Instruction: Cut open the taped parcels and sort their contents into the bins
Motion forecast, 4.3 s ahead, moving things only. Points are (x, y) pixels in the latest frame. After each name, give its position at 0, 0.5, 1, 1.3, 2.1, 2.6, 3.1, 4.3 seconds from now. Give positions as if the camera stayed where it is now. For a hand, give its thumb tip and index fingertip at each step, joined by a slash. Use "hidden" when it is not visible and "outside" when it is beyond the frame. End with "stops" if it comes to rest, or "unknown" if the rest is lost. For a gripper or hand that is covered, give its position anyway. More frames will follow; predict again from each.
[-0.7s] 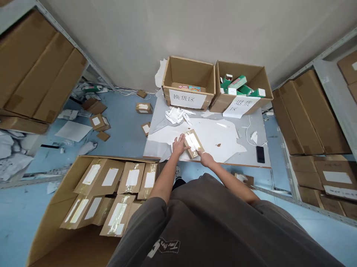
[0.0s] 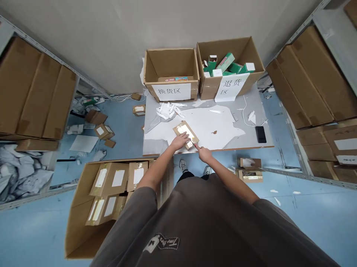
red and black utility knife: (197, 148) (204, 147) (202, 143) (203, 143) (209, 144) (205, 142) (206, 140) (210, 138)
left hand: (186, 144)/(190, 137) (187, 146)/(193, 139) (189, 146)/(192, 137) (190, 146)/(193, 137) (192, 141)/(193, 135) stops
right hand: (201, 153)/(196, 144) (205, 150)/(202, 144) (204, 145)/(201, 141) (205, 144)/(203, 141) (210, 144)/(208, 145) (206, 144)/(205, 142) (206, 142)/(205, 139) (211, 140)/(210, 138)

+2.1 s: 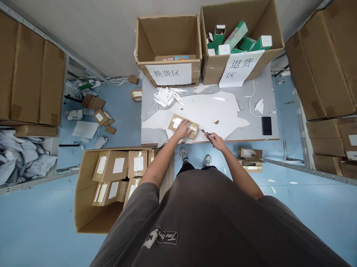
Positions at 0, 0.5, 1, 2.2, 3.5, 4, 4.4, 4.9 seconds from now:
red and black utility knife: (208, 136) (204, 133) (206, 131) (210, 130) (207, 131) (204, 130) (204, 129) (209, 131)
right hand: (209, 135)/(208, 136) (205, 135)/(204, 133) (205, 133)/(204, 129) (210, 131)/(210, 128) (206, 126)/(207, 128) (203, 130)/(202, 129) (204, 129)/(202, 130) (209, 129)/(207, 132)

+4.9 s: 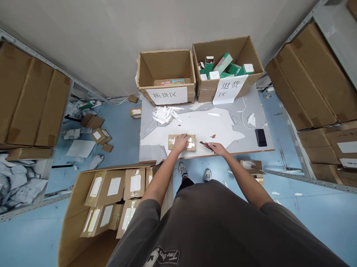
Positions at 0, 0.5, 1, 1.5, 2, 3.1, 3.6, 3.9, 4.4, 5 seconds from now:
small taped cardboard parcel: (182, 142) (182, 142) (183, 143) (181, 144) (183, 145) (181, 144) (188, 147) stops
red and black utility knife: (208, 146) (203, 145) (202, 142) (221, 144) (222, 136) (222, 140) stops
left hand: (188, 143)/(190, 137) (188, 142)/(191, 138) (188, 144)/(191, 142) (188, 143)/(190, 141) (187, 143)/(187, 140) (170, 138)/(172, 139) (178, 144)/(180, 141) (181, 148)/(181, 149) (182, 161)/(181, 151) (185, 160)/(181, 159)
right hand: (208, 144)/(206, 147) (203, 147)/(201, 144) (202, 145)/(201, 141) (220, 141)/(221, 144) (222, 138)/(223, 136) (190, 147)/(187, 145) (197, 151)/(197, 149) (194, 150)/(195, 143) (191, 142)/(194, 134) (191, 127)/(191, 128)

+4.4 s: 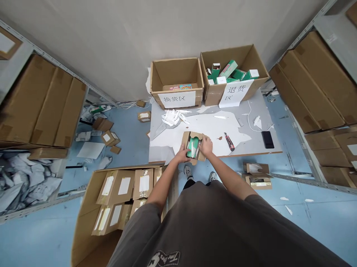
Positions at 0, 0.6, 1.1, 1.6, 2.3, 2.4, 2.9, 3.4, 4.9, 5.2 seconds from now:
small taped cardboard parcel: (194, 147) (195, 145) (194, 145) (195, 144) (194, 145) (194, 146) (193, 146) (191, 139) (177, 136) (178, 136)
green and pink product box: (194, 147) (194, 147) (194, 147) (194, 147) (194, 147) (194, 147) (194, 147) (194, 147) (190, 125) (208, 120)
white packing paper strip: (193, 148) (193, 148) (191, 148) (188, 145) (189, 146) (190, 140) (172, 115) hidden hidden hidden
left hand: (190, 160)/(190, 151) (193, 160)/(190, 159) (194, 159)/(190, 159) (194, 160)/(191, 159) (194, 160)/(189, 160) (194, 160)/(189, 160) (194, 159)/(190, 159) (194, 151)/(189, 152) (180, 147)/(178, 143) (209, 136)/(200, 122)
right hand: (199, 143)/(202, 135) (199, 128)/(198, 129) (193, 142)/(196, 140) (190, 145)/(190, 144) (190, 142)/(190, 141) (190, 137)/(190, 136) (174, 114)/(177, 106) (190, 127)/(192, 118) (190, 131)/(199, 118) (208, 128)/(215, 114)

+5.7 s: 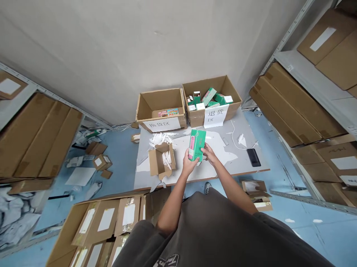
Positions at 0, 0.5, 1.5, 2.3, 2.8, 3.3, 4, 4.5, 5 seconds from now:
green and pink product box: (197, 145) (193, 144) (190, 147) (191, 148) (193, 155) stops
left hand: (199, 158)/(190, 147) (198, 159)/(187, 148) (192, 158)/(189, 149) (193, 159)/(189, 150) (193, 162)/(191, 155) (190, 158)/(192, 150) (186, 156)/(188, 153) (193, 162)/(191, 153) (193, 162)/(192, 151)
right hand: (200, 149)/(200, 142) (191, 147)/(196, 143) (191, 148)/(193, 143) (190, 152)/(192, 144) (191, 160)/(193, 151) (191, 161)/(194, 149) (190, 160)/(192, 151) (199, 156)/(196, 152) (190, 158)/(194, 152)

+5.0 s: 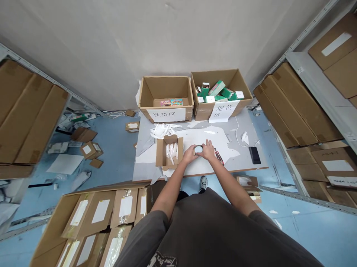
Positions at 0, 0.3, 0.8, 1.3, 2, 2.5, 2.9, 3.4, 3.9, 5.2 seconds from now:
green and pink product box: (199, 151) (198, 152) (198, 154) (199, 150) (204, 175) stops
light blue bottle: (199, 149) (199, 150) (199, 149) (206, 142) (205, 134) (198, 133) (202, 132) (201, 132) (201, 134) (200, 131)
left hand: (198, 157)/(197, 145) (198, 156)/(198, 146) (199, 155)/(198, 147) (201, 156)/(196, 142) (195, 139)/(190, 126) (200, 129)/(197, 118) (202, 139)/(192, 122) (204, 146)/(194, 133) (205, 151)/(192, 135) (205, 148)/(192, 133)
right hand: (195, 152)/(199, 146) (195, 155)/(200, 148) (196, 154)/(200, 147) (206, 140)/(210, 134) (218, 134)/(215, 133) (197, 147)/(199, 133) (199, 144)/(201, 133) (201, 141)/(201, 132) (199, 142)/(203, 131) (196, 142)/(204, 126)

